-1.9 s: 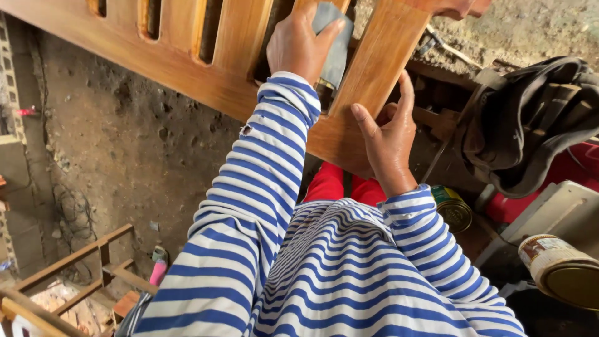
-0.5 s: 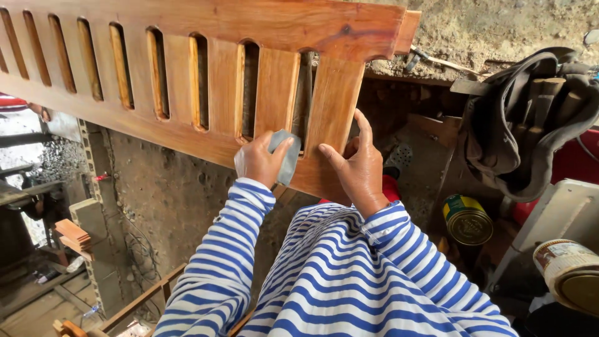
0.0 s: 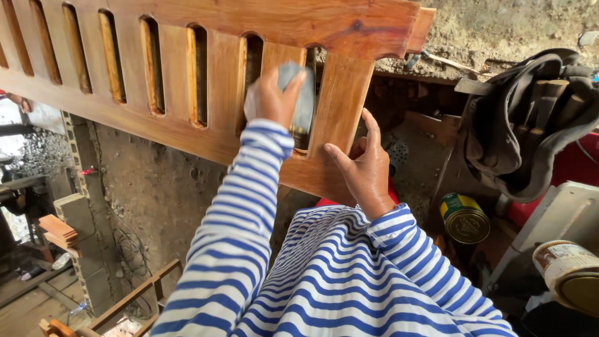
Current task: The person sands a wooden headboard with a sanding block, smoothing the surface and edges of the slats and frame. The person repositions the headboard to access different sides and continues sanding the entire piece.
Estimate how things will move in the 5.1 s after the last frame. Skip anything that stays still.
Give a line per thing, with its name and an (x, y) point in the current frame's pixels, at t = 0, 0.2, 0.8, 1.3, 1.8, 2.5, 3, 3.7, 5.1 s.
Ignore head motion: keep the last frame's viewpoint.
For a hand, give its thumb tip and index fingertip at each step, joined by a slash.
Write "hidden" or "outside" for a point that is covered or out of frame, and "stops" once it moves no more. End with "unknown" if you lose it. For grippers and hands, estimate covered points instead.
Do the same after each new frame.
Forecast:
grey sanding block: (297, 95) (295, 111) (292, 133) (278, 170) (270, 189) (264, 148) (262, 145) (299, 156) (309, 160)
slatted wooden headboard: (198, 77) (199, 75) (199, 79) (200, 76) (199, 81) (198, 91) (197, 92) (195, 93) (200, 101)
left hand: (305, 75)/(286, 68) (302, 89)/(287, 102) (300, 118)/(288, 115) (285, 154)/(277, 152) (273, 173)/(264, 172) (284, 155)/(257, 141) (275, 153)/(271, 146) (302, 167)/(305, 156) (311, 150)/(312, 147)

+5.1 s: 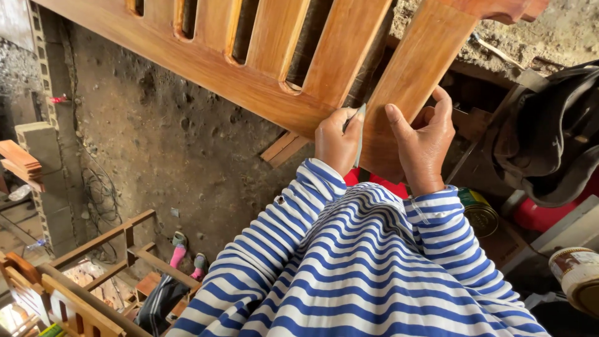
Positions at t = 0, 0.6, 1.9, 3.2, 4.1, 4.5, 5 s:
grey sanding block: (357, 126) (339, 107) (337, 115) (357, 64) outside (330, 115) (344, 117)
slatted wooden headboard: (248, 30) (247, 38) (246, 29) (250, 5) (249, 13) (247, 5) (251, 11)
left hand: (363, 115)/(363, 113) (328, 120)/(342, 109) (333, 127)/(344, 122) (357, 75)/(361, 72) outside/(396, 4) (336, 129)/(339, 119) (352, 128)/(349, 120)
right hand: (390, 109)/(432, 86) (395, 113)/(436, 91) (392, 115)/(434, 92) (392, 114)/(434, 89) (395, 112)/(431, 93) (391, 114)/(432, 90) (412, 108)/(431, 92)

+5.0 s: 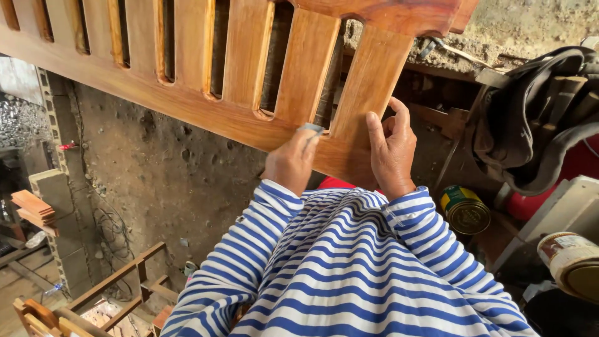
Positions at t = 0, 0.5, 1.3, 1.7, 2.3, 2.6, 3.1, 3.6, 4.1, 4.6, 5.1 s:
grey sanding block: (312, 132) (349, 59) (355, 69) (279, 88) (230, 127) (226, 131) (222, 123) (207, 147) (210, 118) (239, 109) (369, 173)
slatted wooden headboard: (219, 49) (218, 49) (219, 44) (221, 44) (194, 42) stops
left hand: (321, 141)/(317, 134) (355, 69)/(350, 69) (363, 81)/(361, 76) (286, 92)/(285, 92) (227, 123)/(229, 119) (215, 123)/(227, 128) (209, 115)/(219, 120) (192, 141)/(205, 144) (196, 108)/(201, 114) (248, 117)/(246, 114) (363, 180)/(368, 172)
right hand: (372, 116)/(388, 99) (377, 115)/(386, 100) (389, 115)/(397, 97) (312, 183)/(301, 149) outside (297, 54)/outside (246, 148)/(241, 106) outside (259, 156)/(255, 113) (416, 199)/(412, 188) (396, 168)/(406, 152)

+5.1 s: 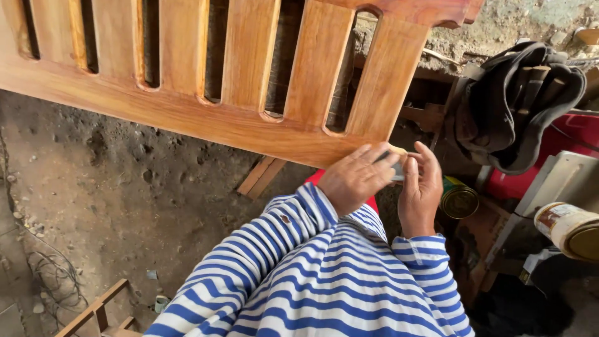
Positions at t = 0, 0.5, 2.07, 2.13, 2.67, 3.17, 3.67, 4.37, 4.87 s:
grey sanding block: (393, 167) (210, 95) (365, 158) (373, 149) outside outside outside outside (348, 87)
left hand: (386, 174)/(392, 166) (225, 105)/(223, 100) (350, 152)/(347, 148) (361, 141)/(356, 132) outside outside outside outside (348, 110)/(348, 109)
right hand: (416, 160)/(422, 143) (280, 195)/(277, 156) (383, 152)/(373, 159) (404, 149)/(387, 145) (465, 182)/(456, 172) (490, 168)/(479, 159) (499, 154)/(486, 146) (504, 149)/(493, 140) (485, 141)/(474, 132)

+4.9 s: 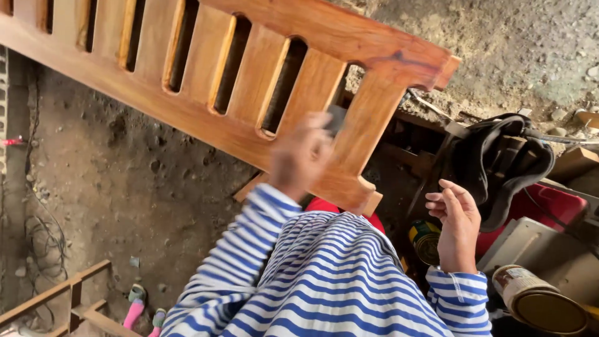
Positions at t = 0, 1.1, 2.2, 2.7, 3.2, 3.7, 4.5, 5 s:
grey sanding block: (331, 121) (241, 136) (339, 186) (169, 104) (272, 113) (249, 90) (363, 60) (310, 18)
slatted wooden headboard: (206, 58) (244, 79) (233, 79) (229, 77) (211, 63) (198, 51) stops
left hand: (329, 140)/(329, 139) (247, 142)/(246, 137) (334, 183)/(332, 176) (196, 113)/(193, 107) (287, 132)/(289, 119) (268, 107)/(268, 91) (374, 79)/(378, 71) (292, 7)/(291, 10)
right hand: (448, 190)/(441, 181) (395, 172)/(386, 171) (386, 174)/(381, 172) (383, 174)/(377, 171) (391, 177)/(383, 173) (389, 178)/(382, 174) (385, 176)/(376, 171) (381, 175)/(373, 170)

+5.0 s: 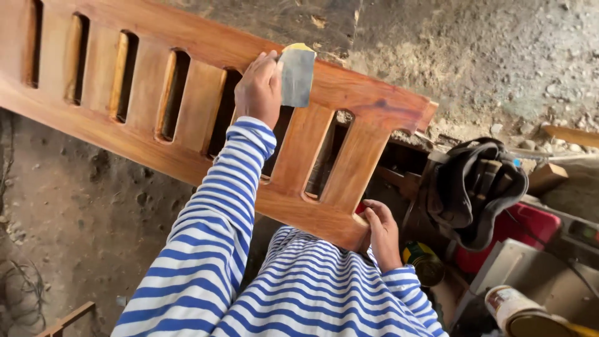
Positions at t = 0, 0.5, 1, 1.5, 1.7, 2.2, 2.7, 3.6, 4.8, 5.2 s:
grey sanding block: (297, 76) (385, 132) (382, 103) (384, 103) (376, 104) (368, 109) (323, 91) (335, 107) (326, 84) (249, 36)
slatted wooden headboard: (192, 101) (176, 125) stops
left hand: (280, 67)/(279, 69) (369, 126)/(359, 153) (217, 133)/(191, 120) (222, 136)/(196, 124) (224, 136)/(199, 124) (224, 133)/(200, 123) (216, 135)/(196, 125) (217, 132)/(197, 123) stops
right hand: (371, 210)/(363, 204) (387, 133)/(390, 109) (380, 119)/(377, 103) (377, 95)/(387, 85) (373, 95)/(376, 80) (348, 76)/(365, 91) (300, 55)/(317, 66) (315, 74)/(333, 93) (308, 49)/(321, 68) (236, 6)/(246, 17)

